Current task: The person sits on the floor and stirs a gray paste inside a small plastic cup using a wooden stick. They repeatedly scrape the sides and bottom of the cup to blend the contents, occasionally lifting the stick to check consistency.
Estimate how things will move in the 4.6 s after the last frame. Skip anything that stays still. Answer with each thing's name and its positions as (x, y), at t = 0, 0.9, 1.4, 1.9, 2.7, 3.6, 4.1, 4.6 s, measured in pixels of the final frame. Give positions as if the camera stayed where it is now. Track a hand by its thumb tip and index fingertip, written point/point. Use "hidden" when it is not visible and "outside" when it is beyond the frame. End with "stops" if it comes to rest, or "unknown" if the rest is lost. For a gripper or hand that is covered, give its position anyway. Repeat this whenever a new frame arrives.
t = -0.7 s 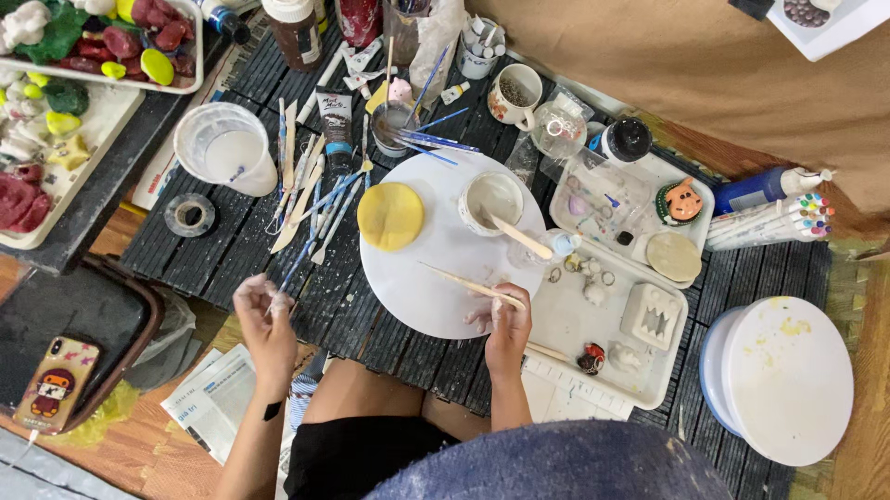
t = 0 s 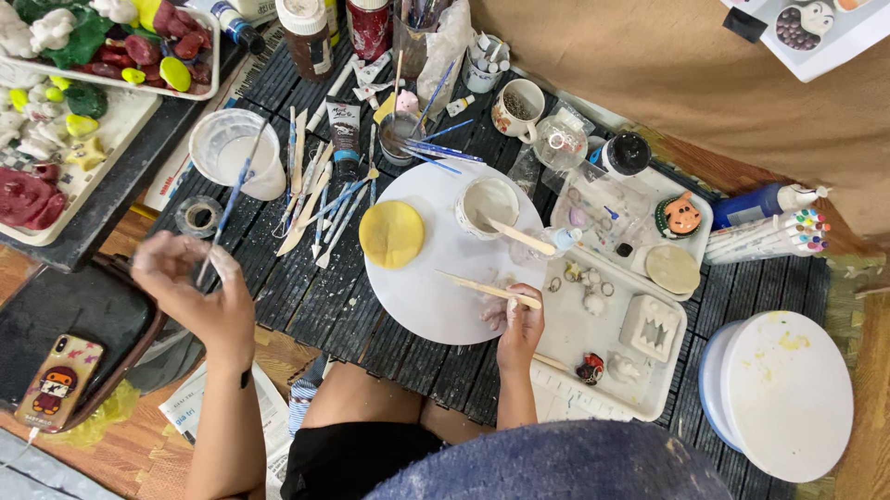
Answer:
thin blue paintbrush: (234, 194) (256, 153) hidden hidden hidden hidden hidden hidden
wooden sculpting knife: (489, 289) (504, 255) (503, 294) (501, 273) (498, 277) (506, 306) (486, 295) (481, 300)
small plastic cup of gray paste: (488, 207) (488, 207) (483, 204) (479, 209) (478, 213) (453, 247) stops
left hand: (218, 247)/(174, 241) (339, 198)/(300, 142) (461, 245)/(461, 164) (466, 253)/(462, 157) (471, 259)/(456, 159) (458, 288)/(416, 218) (457, 286)/(421, 221) (460, 284)/(424, 219)
right hand: (515, 297)/(511, 290) (505, 261)/(510, 255) (515, 320)/(523, 305) (513, 293)/(519, 286) (506, 294)/(514, 290) (519, 325)/(525, 319) (498, 314)/(504, 303) (499, 326)/(494, 312)

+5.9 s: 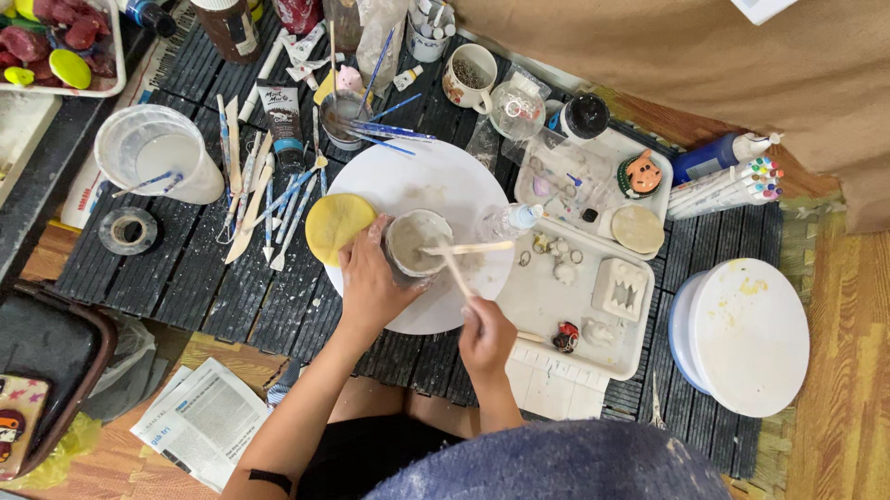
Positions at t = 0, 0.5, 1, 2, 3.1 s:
wooden sculpting knife: (459, 279) (449, 280) (485, 301) (494, 269) (504, 262)
wooden stirring stick: (467, 249) (467, 249) (467, 249) (403, 234) (387, 190)
left hand: (430, 278)/(382, 218) (429, 278)/(382, 218) (426, 277)/(382, 218) (389, 237)/(383, 211) (395, 268)/(348, 164)
right hand: (468, 305)/(474, 292) (461, 308)/(467, 293) (501, 325)/(507, 316) (517, 292)/(519, 282) (532, 270)/(530, 265)

